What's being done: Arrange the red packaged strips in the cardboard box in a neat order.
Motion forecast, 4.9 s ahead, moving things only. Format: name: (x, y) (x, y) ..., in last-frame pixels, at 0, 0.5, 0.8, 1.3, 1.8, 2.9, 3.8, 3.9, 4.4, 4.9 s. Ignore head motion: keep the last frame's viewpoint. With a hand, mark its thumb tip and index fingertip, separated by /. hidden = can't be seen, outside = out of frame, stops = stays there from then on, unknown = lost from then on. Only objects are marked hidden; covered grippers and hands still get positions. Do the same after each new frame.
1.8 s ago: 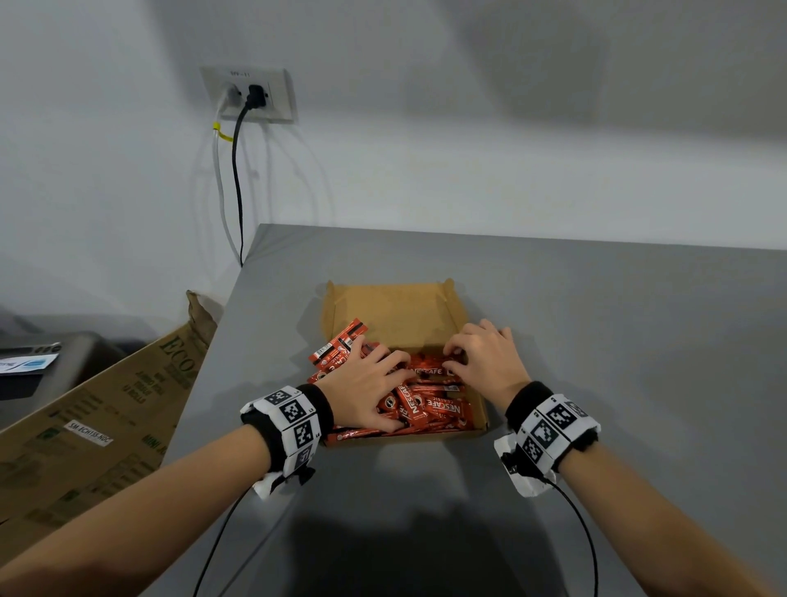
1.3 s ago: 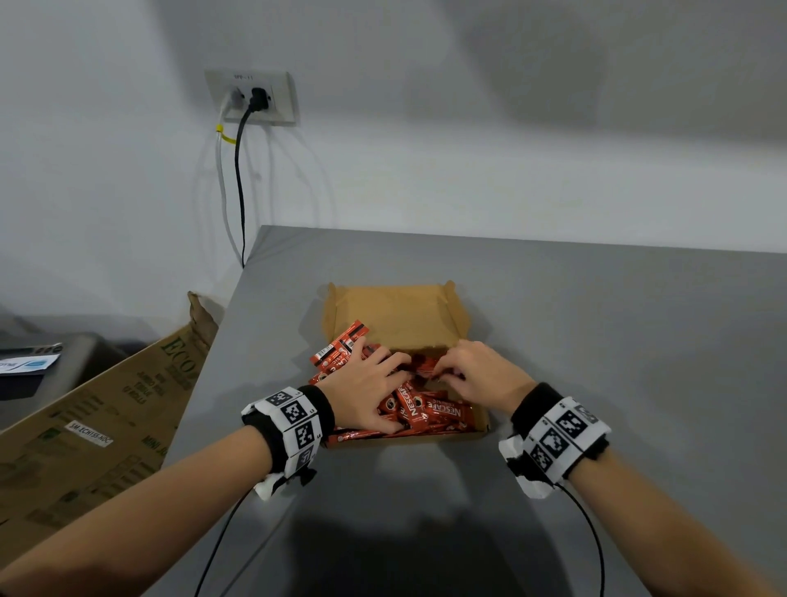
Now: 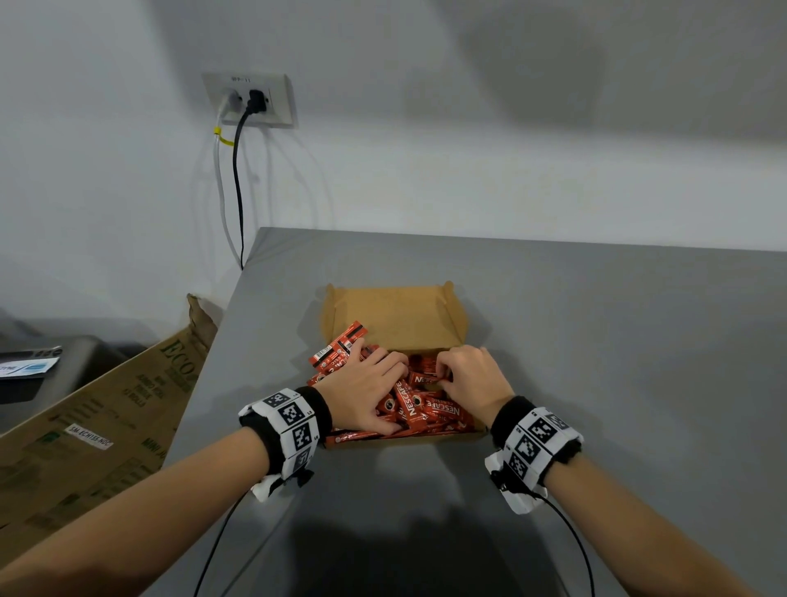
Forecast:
red Nescafe sachet: hidden hidden hidden hidden (422, 380) (439, 357) (442, 378) (438, 379) (426, 380) hidden
right hand: (442, 374)/(439, 374) (436, 372)/(443, 361) (445, 370)/(448, 369) (423, 381)/(429, 368) (422, 370)/(426, 368) (443, 376)/(446, 363) (457, 377)/(456, 377) (455, 375)/(455, 375) (439, 374)/(444, 373) (438, 377)/(447, 375)

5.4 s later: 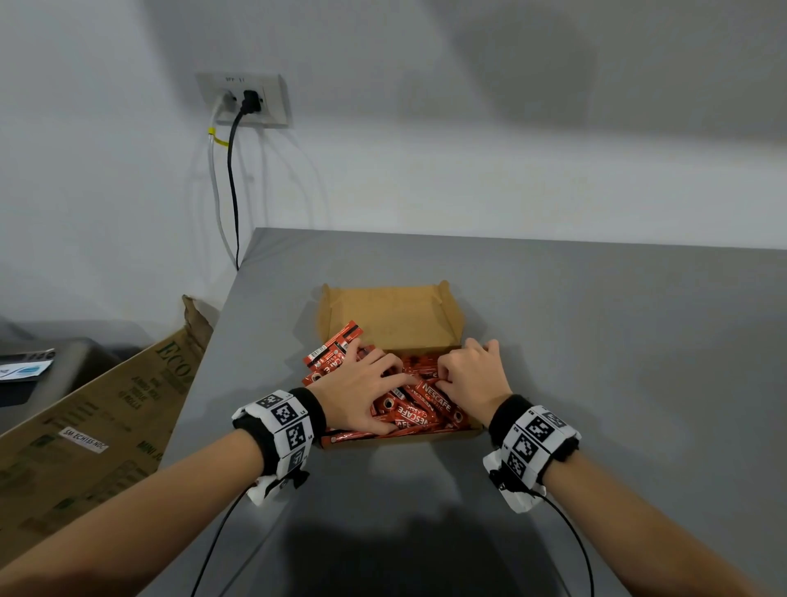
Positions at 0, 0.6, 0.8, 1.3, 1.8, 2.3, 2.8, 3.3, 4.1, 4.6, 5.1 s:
red Nescafe sachet: hidden hidden hidden hidden hidden hidden (423, 399) (430, 385) (408, 372) (424, 381) hidden
left hand: (398, 429)/(414, 382) (399, 431)/(424, 390) (399, 431)/(417, 399) (399, 430)/(419, 399) (398, 430)/(420, 398) (399, 429)/(420, 399) (399, 430)/(419, 402) stops
right hand: (436, 372)/(444, 377) (427, 381)/(436, 375) (427, 380)/(440, 377) (440, 379)/(454, 363) (449, 380)/(454, 368) (439, 371)/(445, 367) (423, 394)/(424, 391) (450, 366)/(449, 373) (430, 380)/(429, 370) (443, 377)/(438, 377) (451, 376)/(446, 377)

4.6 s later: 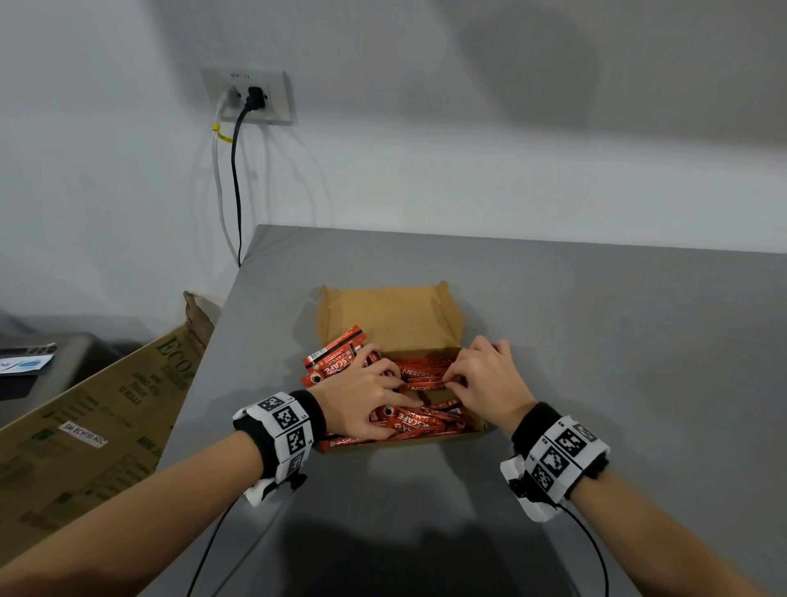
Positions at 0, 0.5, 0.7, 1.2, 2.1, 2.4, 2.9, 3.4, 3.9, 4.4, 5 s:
red Nescafe sachet with black stripe: (332, 347) (332, 347) (332, 347) (332, 347) (332, 347) (332, 347) (326, 349) (303, 363) (280, 383) stops
red Nescafe sachet: (332, 366) (332, 366) (332, 366) (332, 366) (332, 366) (332, 366) (320, 370) (315, 373) stops
left hand: (399, 427)/(420, 402) (398, 431)/(418, 403) (397, 431)/(415, 397) (398, 432)/(410, 394) (398, 433)/(408, 397) (400, 432)/(410, 400) (398, 390)/(391, 383) (399, 379)/(391, 382) (401, 362)/(403, 358) (414, 380)/(406, 363) (413, 380)/(404, 368)
right hand: (444, 376)/(440, 376) (452, 375)/(447, 376) (452, 373)/(446, 376) (447, 380)/(448, 372) (421, 382)/(410, 361) (418, 378)/(411, 365) (420, 378)/(412, 366) (418, 380)/(414, 363) (418, 382)/(417, 368) (420, 386)/(419, 368) (433, 405)/(439, 392)

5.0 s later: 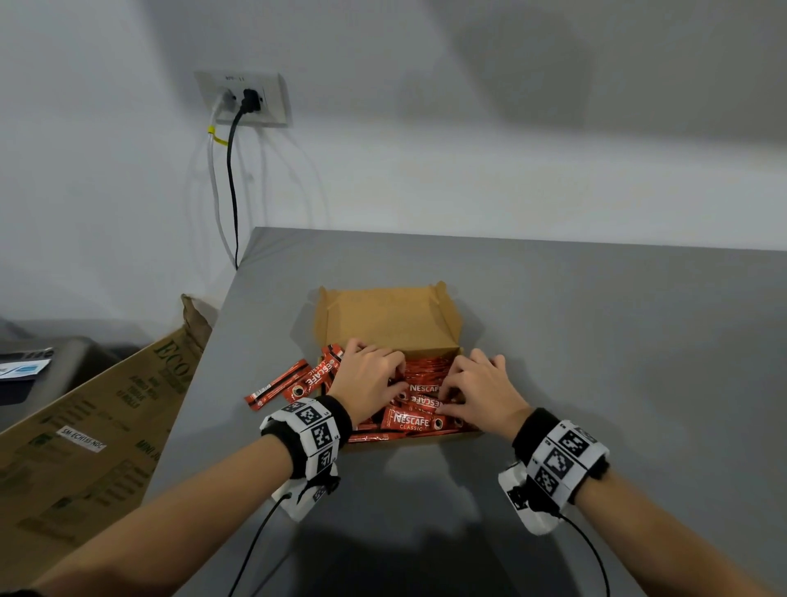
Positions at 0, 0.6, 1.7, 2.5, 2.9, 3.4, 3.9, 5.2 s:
red Nescafe sachet: (424, 402) (438, 357) (436, 384) (419, 386) (427, 390) (427, 390) hidden hidden
left hand: (410, 381)/(402, 369) (410, 380)/(403, 368) (410, 379)/(402, 368) (422, 394)/(401, 374) (416, 388)/(402, 372) stops
right hand: (431, 406)/(437, 392) (451, 373)/(448, 362) (441, 378)/(456, 377) (429, 387)/(435, 382) (447, 390)/(451, 370) (449, 384)/(458, 383) (422, 398)/(425, 388) (438, 394)/(439, 389)

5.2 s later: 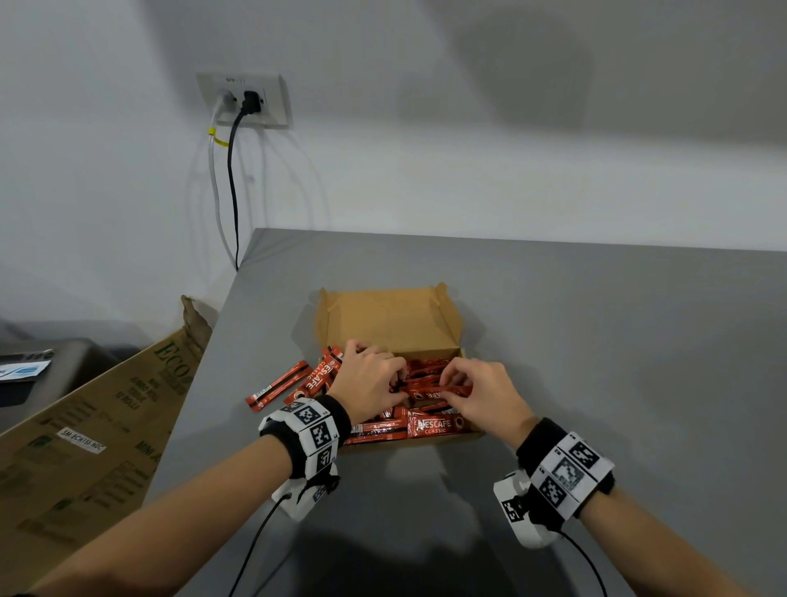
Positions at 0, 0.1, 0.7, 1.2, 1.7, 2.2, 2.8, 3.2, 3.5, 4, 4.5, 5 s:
red Nescafe sachet: (314, 382) (314, 382) (314, 382) (314, 382) (314, 382) (299, 384) (282, 405) stops
red Nescafe sachet: (430, 390) (433, 391) (445, 379) (419, 388) (416, 387) hidden hidden hidden hidden hidden hidden hidden
red Nescafe sachet: hidden hidden hidden hidden hidden (425, 396) (429, 394) (450, 373) (445, 366) (422, 386) (417, 386) hidden
right hand: (439, 395)/(439, 389) (441, 388)/(444, 384) (448, 378)/(464, 332) (428, 392)/(414, 387) (441, 387)/(433, 396) (426, 398)/(434, 391) (441, 405)/(444, 400) (450, 377)/(446, 350) (444, 372)/(453, 371) (434, 388)/(429, 391) (436, 388)/(428, 391) (437, 410)/(437, 401)

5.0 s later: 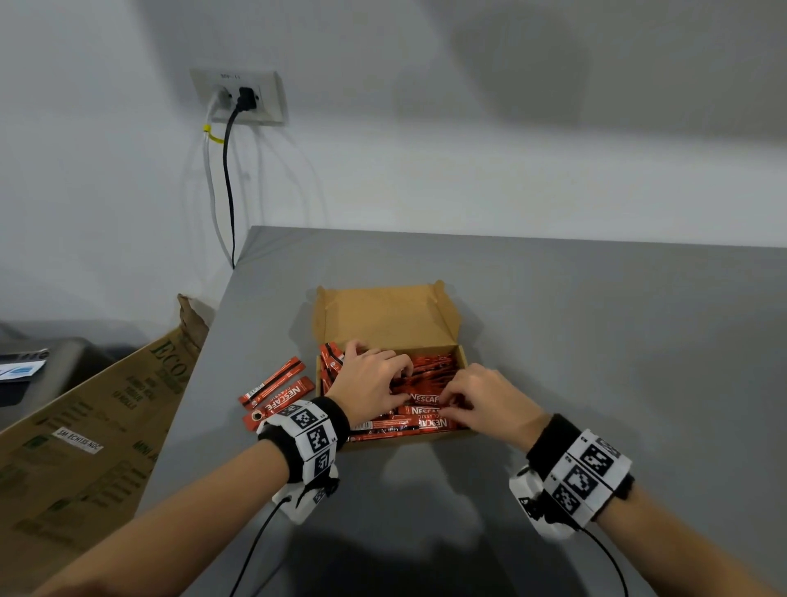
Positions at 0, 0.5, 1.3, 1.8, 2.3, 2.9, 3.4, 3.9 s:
bunch of red Nescafe sachets: (425, 416) (420, 412) (421, 361) (402, 328) (445, 349) (433, 385) (447, 360) (461, 355)
right hand: (435, 407)/(435, 398) (422, 419)/(421, 401) (431, 356)/(433, 347) (406, 323)/(407, 314) (445, 333)/(441, 322) (425, 403)/(449, 383) (431, 366)/(440, 365) (451, 363)/(449, 315)

